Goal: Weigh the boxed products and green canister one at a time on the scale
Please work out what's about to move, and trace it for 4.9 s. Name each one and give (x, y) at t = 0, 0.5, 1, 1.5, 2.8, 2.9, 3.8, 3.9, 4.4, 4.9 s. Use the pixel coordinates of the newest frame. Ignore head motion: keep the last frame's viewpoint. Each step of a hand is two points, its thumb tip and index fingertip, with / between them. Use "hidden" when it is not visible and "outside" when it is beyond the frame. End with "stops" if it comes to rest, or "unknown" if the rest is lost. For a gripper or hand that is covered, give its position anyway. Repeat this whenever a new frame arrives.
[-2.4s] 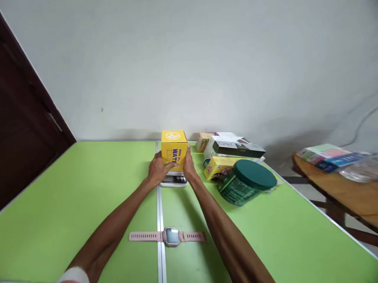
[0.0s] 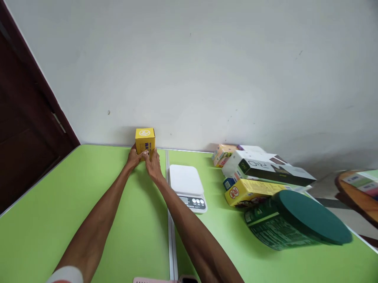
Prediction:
green canister: (294, 220) (294, 220) (292, 222) (265, 211) (186, 165) (186, 165) (127, 157) (121, 157) (122, 144) (121, 141)
left hand: (150, 152)/(144, 145) (154, 157)/(137, 145) (296, 258)/(263, 204) (273, 250)/(243, 203) (166, 180)/(158, 171) (171, 183)/(159, 170) (140, 167)/(122, 158) (130, 165)/(115, 158) (130, 153)/(117, 145) (130, 154)/(115, 147)
right hand: (144, 151)/(153, 146) (198, 214)/(200, 191) (352, 248)/(300, 218) (303, 244)/(273, 218) unknown

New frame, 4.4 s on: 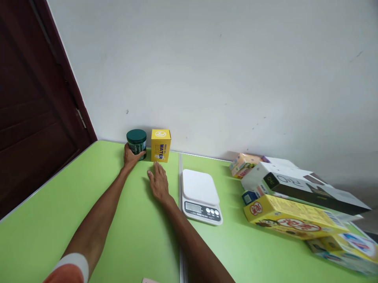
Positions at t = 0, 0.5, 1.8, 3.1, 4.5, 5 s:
yellow snack box: (291, 218) (291, 218) (287, 222) (204, 178) (142, 156) (141, 157)
left hand: (144, 152)/(132, 144) (144, 154)/(130, 145) (291, 236)/(274, 210) (166, 180)/(158, 169) (140, 167)/(127, 157) (140, 173)/(124, 162)
right hand: (148, 171)/(153, 162) (142, 180)/(148, 169) (362, 260)/(335, 232) (254, 210)/(242, 194) (146, 168)/(154, 158) (310, 244)/(320, 225)

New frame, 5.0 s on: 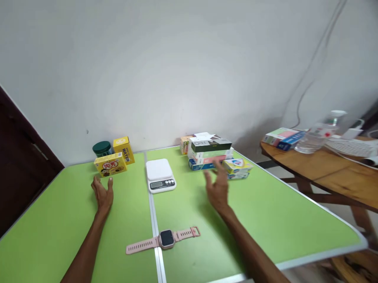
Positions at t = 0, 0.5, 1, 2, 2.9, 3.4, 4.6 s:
white and yellow soap pack: (237, 168) (234, 168) (231, 174) (211, 196) (159, 168) (158, 169) (136, 160)
left hand: (112, 177)/(97, 174) (207, 181)/(199, 167) (237, 190)/(220, 167) (207, 212)/(200, 196) (156, 176)/(153, 168) (154, 180)/(143, 167) (136, 168)/(132, 160)
right hand: (206, 171)/(212, 160) (247, 159)/(242, 159) (239, 165)/(233, 169) (220, 208)/(212, 191) (161, 171)/(161, 165) (170, 171)/(170, 163) (141, 165)/(142, 157)

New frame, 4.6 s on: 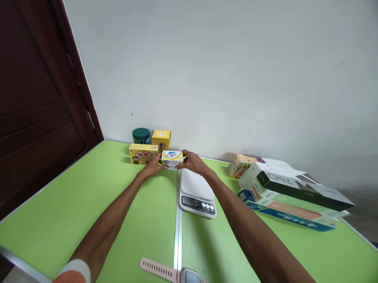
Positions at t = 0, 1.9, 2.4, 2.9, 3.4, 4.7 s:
white and yellow soap pack: (172, 160) (159, 160) stops
black and white PRO box: (302, 191) (302, 187) (226, 182) (199, 186) (199, 186) (135, 164)
right hand: (176, 168)/(180, 159) (372, 204)/(341, 192) (262, 197)/(252, 183) (241, 203)/(227, 190) (230, 205)/(223, 193) (139, 172)/(149, 165)

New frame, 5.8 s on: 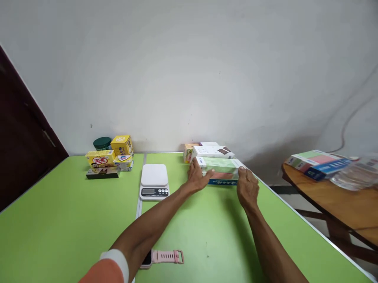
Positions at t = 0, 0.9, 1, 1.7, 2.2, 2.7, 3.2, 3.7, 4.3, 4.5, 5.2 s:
light green toothpaste box: (219, 165) (153, 175) (154, 176) (150, 177) (100, 169) stops
pink toothpaste box: (222, 175) (222, 175) (222, 175) (222, 175) (222, 175) (222, 175) (222, 175) (216, 170) (155, 171) (153, 172) (153, 174)
left hand: (219, 170)/(195, 156) (143, 182)/(134, 170) (138, 179)/(131, 170) (141, 186)/(131, 171) (90, 173)/(84, 168) (92, 172)/(79, 168) (130, 178)/(116, 162) (210, 178)/(194, 163) (145, 177)/(138, 165) (142, 179)/(136, 168) (142, 185)/(135, 171)
right hand: (244, 166)/(235, 168) (170, 180)/(171, 175) (176, 179)/(175, 177) (167, 183)/(169, 176) (111, 172)/(118, 167) (104, 175)/(113, 165) (216, 179)/(228, 173) (241, 174)/(238, 168) (173, 177)/(174, 168) (168, 178)/(171, 171) (169, 184)/(172, 175)

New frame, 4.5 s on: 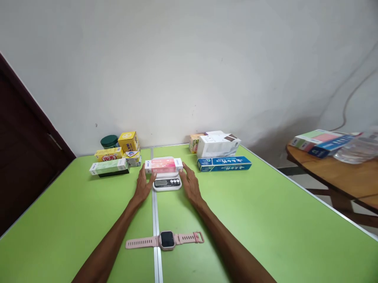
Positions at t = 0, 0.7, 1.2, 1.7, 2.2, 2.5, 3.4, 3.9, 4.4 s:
pink toothpaste box: (164, 165) (163, 167) (118, 164) (102, 163) (106, 161) stops
blue toothpaste box: (224, 164) (224, 164) (224, 164) (224, 164) (224, 164) (224, 164) (200, 158) (163, 166) (163, 166)
left hand: (154, 173)/(145, 163) (155, 178)/(145, 166) (112, 171)/(102, 164) (101, 166)/(89, 163) (124, 170)/(104, 160) (201, 179)/(184, 164) (197, 172)/(173, 155) (148, 173)/(135, 165) (143, 174)/(131, 166)
right hand: (180, 169)/(180, 162) (182, 174)/(182, 167) (137, 169)/(141, 160) (114, 167)/(123, 158) (207, 167)/(211, 160) (252, 164)/(258, 164) (235, 164)/(226, 158) (191, 167)/(188, 162) (195, 169)/(193, 165)

